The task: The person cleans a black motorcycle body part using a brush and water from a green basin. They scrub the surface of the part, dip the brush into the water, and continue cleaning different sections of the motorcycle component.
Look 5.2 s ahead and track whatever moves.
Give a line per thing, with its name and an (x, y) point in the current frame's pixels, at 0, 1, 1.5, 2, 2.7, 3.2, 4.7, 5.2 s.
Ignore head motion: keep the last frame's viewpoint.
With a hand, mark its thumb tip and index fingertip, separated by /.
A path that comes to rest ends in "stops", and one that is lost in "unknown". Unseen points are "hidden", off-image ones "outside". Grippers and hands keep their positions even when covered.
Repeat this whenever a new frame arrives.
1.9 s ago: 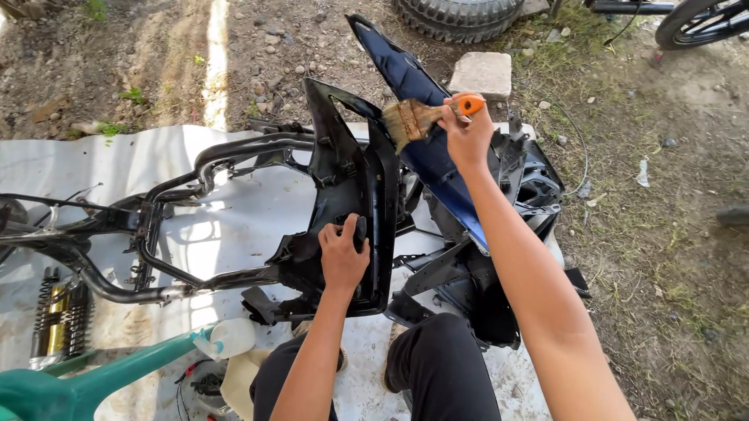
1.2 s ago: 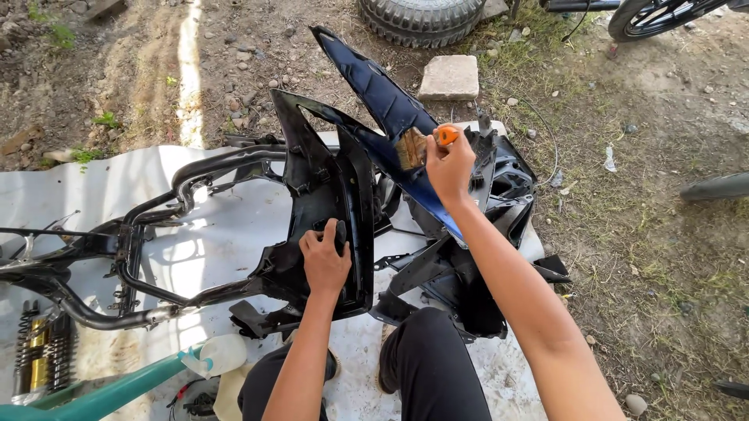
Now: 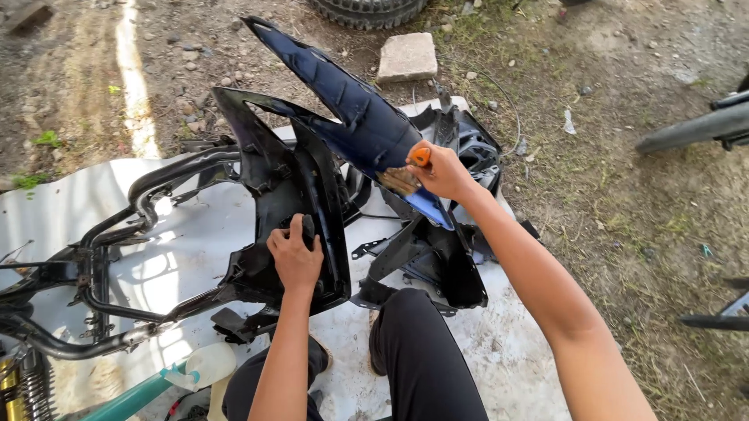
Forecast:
orange-handled paintbrush: (406, 172) (457, 184) (434, 128) (420, 155) (394, 133) (399, 97) (343, 75) (296, 43)
right hand: (409, 169)/(413, 158) (457, 171)/(465, 160) (441, 121)/(447, 111) (429, 149)/(434, 139) (404, 129)/(408, 119) (411, 101)/(418, 89) (349, 70)/(353, 57) (305, 42)/(306, 29)

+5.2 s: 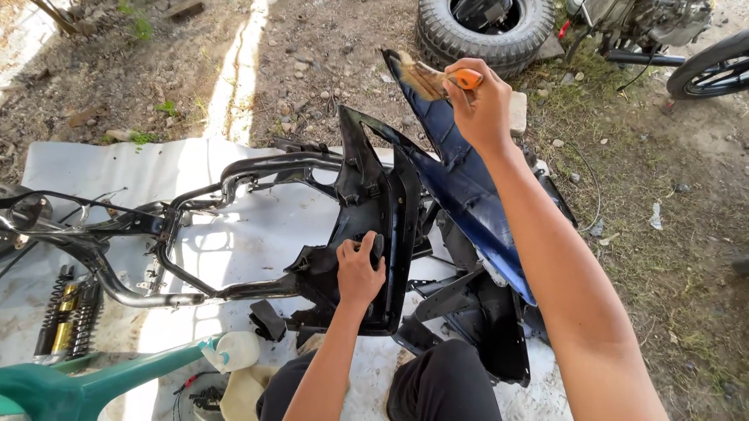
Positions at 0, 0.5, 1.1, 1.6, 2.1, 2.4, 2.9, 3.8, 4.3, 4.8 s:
orange-handled paintbrush: (438, 80) (461, 102) (440, 99) (431, 101) (440, 62) (432, 59) (447, 86) (459, 122) (449, 118) (464, 151)
right hand: (446, 80)/(452, 70) (470, 103)/(478, 95) (443, 102)/(449, 90) (437, 98)/(441, 87) (449, 61)/(455, 51) (444, 58)/(451, 45) (456, 85)/(462, 72) (463, 114)/(469, 101) (445, 115)/(456, 105) (471, 129)/(493, 127)

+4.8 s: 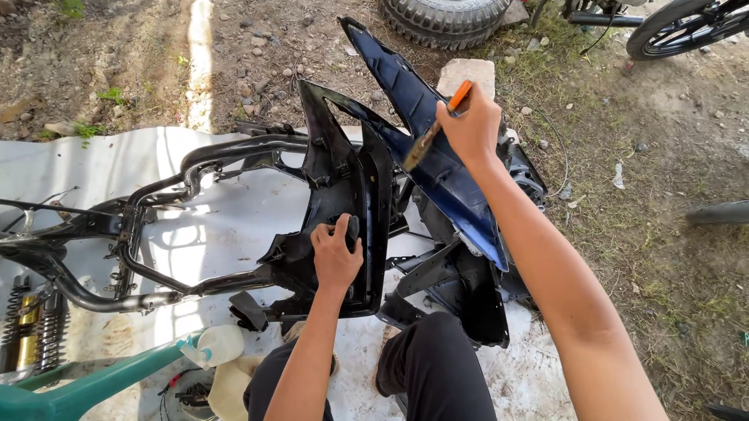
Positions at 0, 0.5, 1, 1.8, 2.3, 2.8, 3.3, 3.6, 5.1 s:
orange-handled paintbrush: (434, 129) (425, 123) (424, 101) (434, 119) (441, 102) (451, 133) (485, 197) (505, 217) (332, 99)
right hand: (440, 105)/(462, 102) (421, 106)/(440, 98) (426, 91)/(445, 86) (436, 108)/(451, 105) (449, 94)/(466, 92) (457, 126)/(471, 122) (496, 195)/(507, 193) (517, 212)/(529, 211) (341, 93)/(348, 87)

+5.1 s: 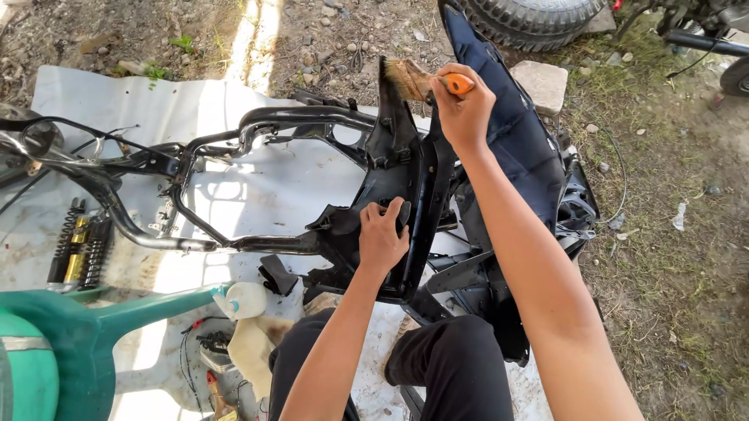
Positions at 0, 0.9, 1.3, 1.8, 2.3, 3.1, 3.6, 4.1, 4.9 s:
orange-handled paintbrush: (424, 82) (460, 205) (461, 209) (480, 204) (485, 189) (286, 218) (40, 336) (14, 356) (34, 347)
black and blue motorcycle fairing: (440, 152) (444, 144) (442, 142) (445, 141) (444, 137) (443, 124) stops
left hand: (405, 228)/(402, 201) (407, 229)/(406, 199) (414, 230)/(400, 196) (412, 232)/(396, 197) (408, 233)/(390, 197) (260, 282)/(221, 257) (32, 393)/outside (38, 390)/(33, 386) (59, 387)/(56, 382)
right hand: (435, 77)/(444, 72) (487, 183)/(487, 185) (494, 192)/(493, 193) (512, 185)/(516, 187) (524, 170)/(526, 174) (303, 187)/(311, 187) (38, 301)/(54, 296) (1, 336)/(16, 326) (23, 323)/(43, 316)

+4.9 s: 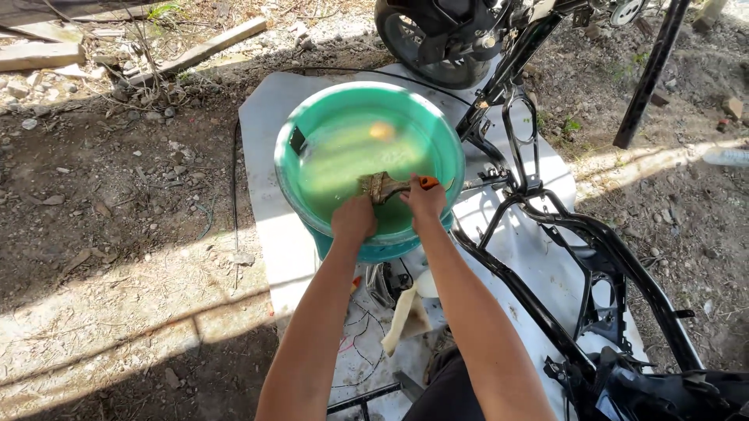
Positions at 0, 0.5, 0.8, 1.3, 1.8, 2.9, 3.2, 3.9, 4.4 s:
orange-handled paintbrush: (392, 186) (415, 178) (421, 182) (412, 190) (418, 189) (532, 238) (648, 337) outside (626, 407)
black and blue motorcycle fairing: (691, 398) (691, 398) (691, 398) (691, 398) (691, 398) (691, 398) (691, 398) (691, 398) (676, 403)
left hand: (366, 215)/(366, 210) (363, 211)/(362, 207) (364, 214)/(362, 206) (368, 212)/(361, 203) (370, 211)/(359, 206) (461, 239)/(461, 216) (586, 320)/(592, 287) outside (626, 416)/(627, 413)
right hand: (413, 174)/(417, 180) (438, 171)/(440, 173) (452, 171)/(453, 175) (444, 184)/(446, 187) (450, 186)/(449, 191) (574, 256)/(566, 256) (701, 375)/(688, 370) outside outside

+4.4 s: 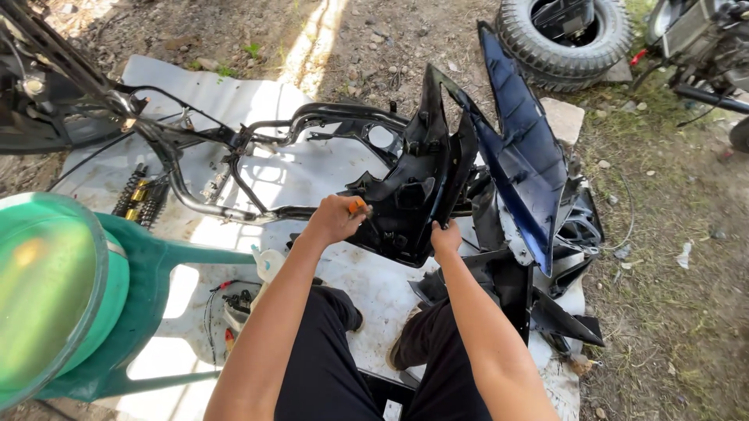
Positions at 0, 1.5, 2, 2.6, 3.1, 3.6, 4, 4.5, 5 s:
orange-handled paintbrush: (359, 209) (407, 246) (409, 243) (413, 233) (423, 211) (410, 211) (390, 201) (391, 196) (373, 186)
left hand: (364, 214)/(365, 211) (413, 250)/(414, 246) (417, 250)/(417, 247) (422, 239)/(421, 236) (432, 211)/(428, 208) (417, 213)/(414, 208) (393, 206)/(394, 202) (398, 203)/(395, 199) (381, 184)/(379, 182)
right hand: (433, 223)/(447, 217) (430, 220)/(428, 220) stops

